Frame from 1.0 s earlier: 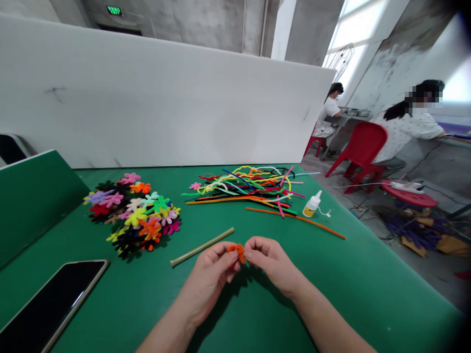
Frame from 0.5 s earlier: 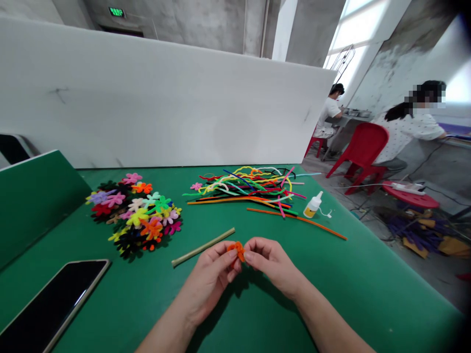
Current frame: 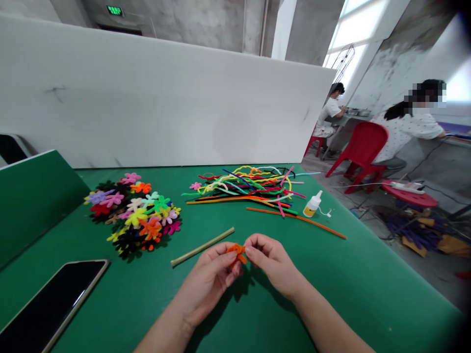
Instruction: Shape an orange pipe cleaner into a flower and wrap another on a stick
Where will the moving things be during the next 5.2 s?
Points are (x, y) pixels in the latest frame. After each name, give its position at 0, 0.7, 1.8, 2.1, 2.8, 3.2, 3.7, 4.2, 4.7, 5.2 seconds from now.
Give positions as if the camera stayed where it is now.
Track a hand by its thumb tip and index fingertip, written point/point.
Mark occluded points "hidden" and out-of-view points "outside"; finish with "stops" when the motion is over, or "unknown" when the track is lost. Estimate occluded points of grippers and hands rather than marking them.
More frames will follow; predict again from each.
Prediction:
orange pipe cleaner flower: (238, 253) (239, 253) (239, 250) (238, 249) (238, 251) (235, 255) (238, 258) (239, 257) (236, 258) (239, 272)
left hand: (240, 253)/(241, 253) (239, 253)/(240, 250) (243, 251)/(243, 252) (240, 250)/(240, 248) (243, 253)/(243, 253) (240, 257)/(245, 253) (243, 261)/(246, 268) (238, 262)/(243, 266) (240, 262)/(240, 270) (238, 279)/(238, 281)
right hand: (246, 249)/(247, 256) (249, 248)/(247, 254) (246, 245)/(251, 260) (246, 242)/(251, 258) (244, 249)/(245, 249) (244, 254)/(245, 258) (243, 250)/(249, 261) (243, 249)/(248, 259) (242, 259)/(244, 262) (241, 271)/(244, 275)

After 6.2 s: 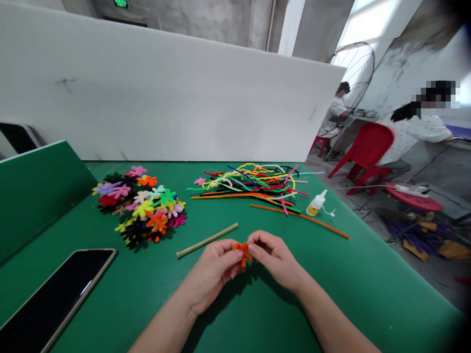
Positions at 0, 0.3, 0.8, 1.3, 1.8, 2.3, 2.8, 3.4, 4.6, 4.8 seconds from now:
orange pipe cleaner flower: (244, 253) (241, 253) (241, 253) (243, 249) (243, 247) (242, 247) (243, 251) (242, 262) (237, 247) (240, 253)
left hand: (247, 252)/(245, 260) (248, 258)/(245, 266) (247, 256)/(248, 263) (247, 248)/(247, 260) (245, 250)/(248, 255) (244, 250)/(247, 258) (248, 251)/(245, 264) (246, 258)/(244, 269) (241, 243)/(240, 252) (242, 243)/(241, 260)
right hand: (249, 247)/(249, 253) (249, 248)/(254, 259) (250, 245)/(255, 256) (250, 242)/(254, 254) (248, 250)/(248, 249) (249, 250)/(248, 251) (248, 251)/(248, 255) (247, 260)/(246, 264) (250, 248)/(247, 250) (250, 254)/(238, 244)

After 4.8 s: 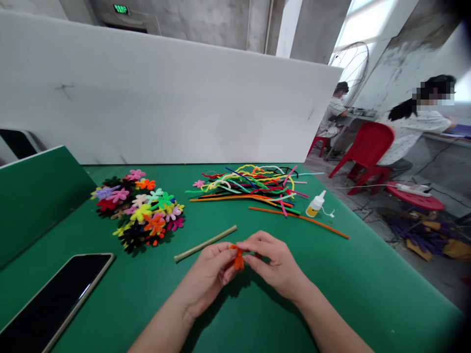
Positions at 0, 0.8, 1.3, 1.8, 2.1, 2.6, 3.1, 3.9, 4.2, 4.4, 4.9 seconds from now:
orange pipe cleaner flower: (238, 257) (243, 262) (243, 259) (244, 259) (245, 257) (248, 263) (245, 257) (237, 246) (238, 246) (238, 246) (245, 246)
left hand: (239, 247)/(239, 264) (245, 256)/(245, 269) (244, 262)/(243, 275) (246, 261)/(248, 272) (248, 254)/(246, 265) (250, 258)/(247, 268) (244, 260)/(245, 273) (242, 247)/(239, 255) (242, 247)/(242, 251) (241, 246)/(241, 253) (246, 249)/(249, 251)
right hand: (247, 257)/(236, 247) (248, 253)/(248, 260) (248, 254)/(250, 263) (248, 249)/(251, 264) (251, 251)/(244, 250) (251, 257)/(249, 259) (247, 250)/(250, 260) (244, 247)/(243, 255) (247, 246)/(249, 258) (248, 244)/(247, 256) (249, 241)/(248, 245)

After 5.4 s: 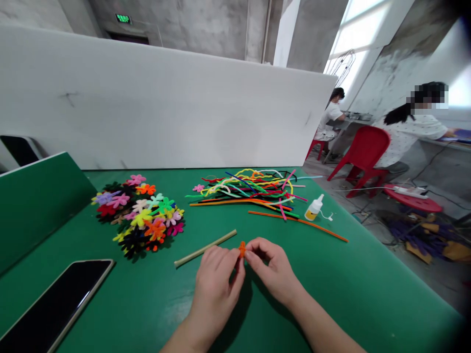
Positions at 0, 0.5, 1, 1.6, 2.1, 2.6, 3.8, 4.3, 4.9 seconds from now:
left hand: (242, 263)/(246, 261) (236, 258)/(237, 260) (234, 253)/(236, 258) (243, 261)/(249, 255) (243, 260)/(248, 260) (239, 251)/(239, 257) (242, 258)/(246, 258) (241, 250)/(237, 251) (242, 251)/(240, 255)

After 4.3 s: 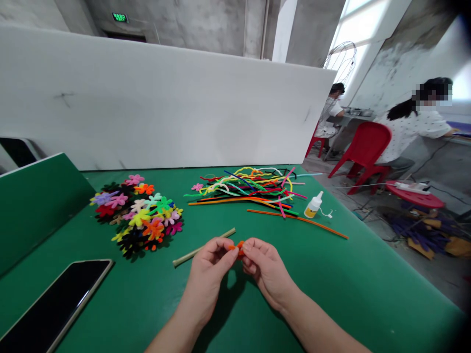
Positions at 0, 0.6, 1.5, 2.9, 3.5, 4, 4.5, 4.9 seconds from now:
orange pipe cleaner flower: (238, 249) (238, 255) (238, 256) (231, 248) (238, 256) (239, 261) (240, 260) (241, 256)
left hand: (238, 249)/(235, 249) (239, 250)/(237, 253) (241, 257)/(239, 259) (234, 248)/(231, 252) (242, 257)/(237, 260) (241, 259)/(235, 262) (243, 255)/(241, 260) (244, 258)/(244, 258)
right hand: (243, 244)/(246, 256) (242, 254)/(246, 260) (242, 248)/(245, 254) (241, 256)/(239, 253) (247, 257)/(249, 268) (244, 264)/(249, 271) (245, 257)/(249, 259) (247, 261)/(246, 255)

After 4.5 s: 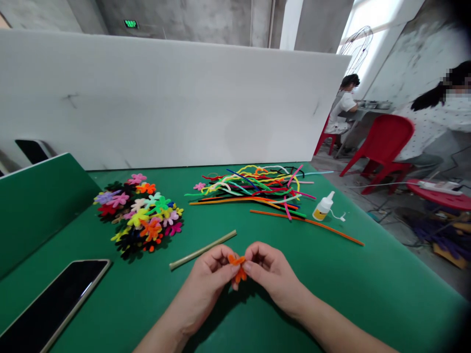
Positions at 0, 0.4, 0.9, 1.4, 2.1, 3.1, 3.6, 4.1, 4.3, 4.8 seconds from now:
orange pipe cleaner flower: (238, 268) (239, 264) (240, 263) (242, 265) (240, 266) (239, 258) (239, 259) (240, 266) (238, 266) (242, 271)
right hand: (243, 265)/(248, 267) (246, 269)/(245, 262) (245, 265)/(245, 264) (246, 264)/(247, 262) (248, 268)/(247, 268) (249, 264)/(248, 267) (246, 261)/(248, 264) (247, 261)/(243, 264) (247, 265)/(240, 261) (246, 264)/(244, 270)

